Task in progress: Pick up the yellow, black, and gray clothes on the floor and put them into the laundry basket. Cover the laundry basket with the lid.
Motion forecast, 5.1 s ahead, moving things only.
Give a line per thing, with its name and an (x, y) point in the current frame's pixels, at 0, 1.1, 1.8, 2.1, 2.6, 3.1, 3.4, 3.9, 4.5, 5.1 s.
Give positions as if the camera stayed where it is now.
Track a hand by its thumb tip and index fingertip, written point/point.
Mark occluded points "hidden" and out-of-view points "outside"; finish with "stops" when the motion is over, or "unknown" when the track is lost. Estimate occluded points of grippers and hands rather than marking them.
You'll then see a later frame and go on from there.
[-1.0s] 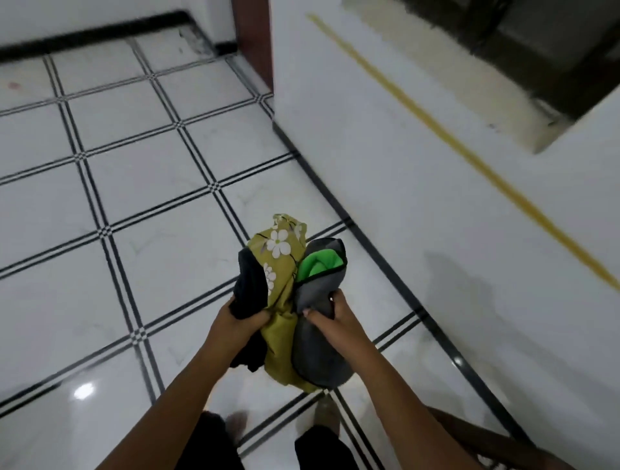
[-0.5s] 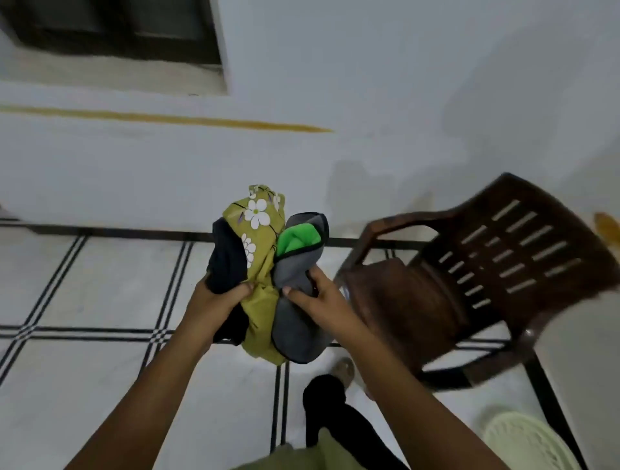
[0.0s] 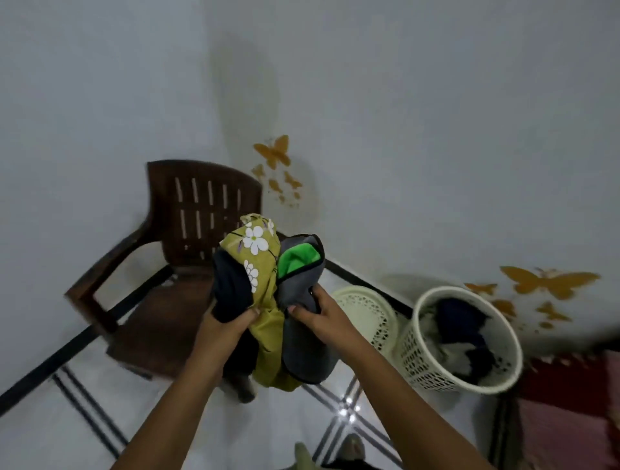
bundle of yellow, black and gray clothes: (271, 302) (469, 316) (460, 329) (460, 329) (460, 329) (460, 329) hidden hidden hidden hidden
round cream perforated lid: (365, 320) (365, 320) (365, 320) (365, 320) (362, 321) (396, 314) (459, 340) (459, 343) (407, 339) (408, 343)
cream laundry basket: (459, 344) (459, 344) (459, 344) (459, 344) (459, 344) (459, 344) (459, 344) (463, 341) (416, 333) (419, 328)
left hand: (263, 309)/(250, 292) (466, 320)/(458, 302) (447, 308)/(447, 307) (370, 327)/(370, 329) (332, 349)/(333, 350) (349, 292)/(334, 318) (416, 296)/(420, 304) (425, 301)/(422, 303) (385, 286)/(383, 303) (391, 282)/(390, 285)
right hand: (289, 303)/(295, 278) (466, 331)/(483, 327) (470, 331)/(470, 332) (394, 318)/(389, 328) (367, 369)/(365, 361) (437, 292)/(434, 292) (524, 341)/(516, 338) (521, 365)/(514, 362) (472, 344)/(464, 349) (455, 303)/(453, 310)

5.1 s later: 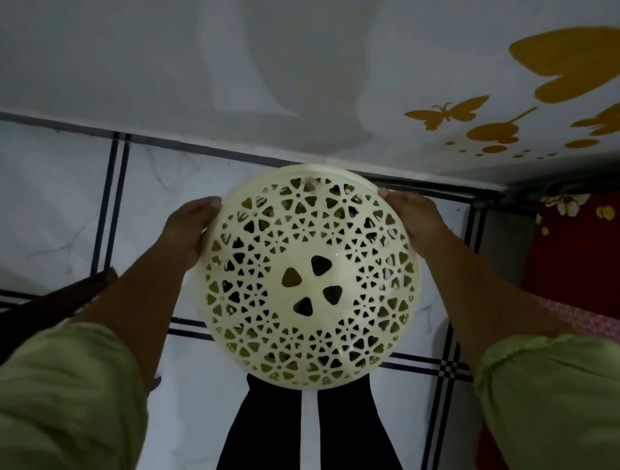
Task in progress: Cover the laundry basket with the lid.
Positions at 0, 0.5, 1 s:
left hand: (221, 201)/(225, 203) (240, 348)/(244, 334) (157, 241)/(214, 251)
right hand: (375, 186)/(375, 200) (376, 347)/(376, 331) (429, 245)/(406, 266)

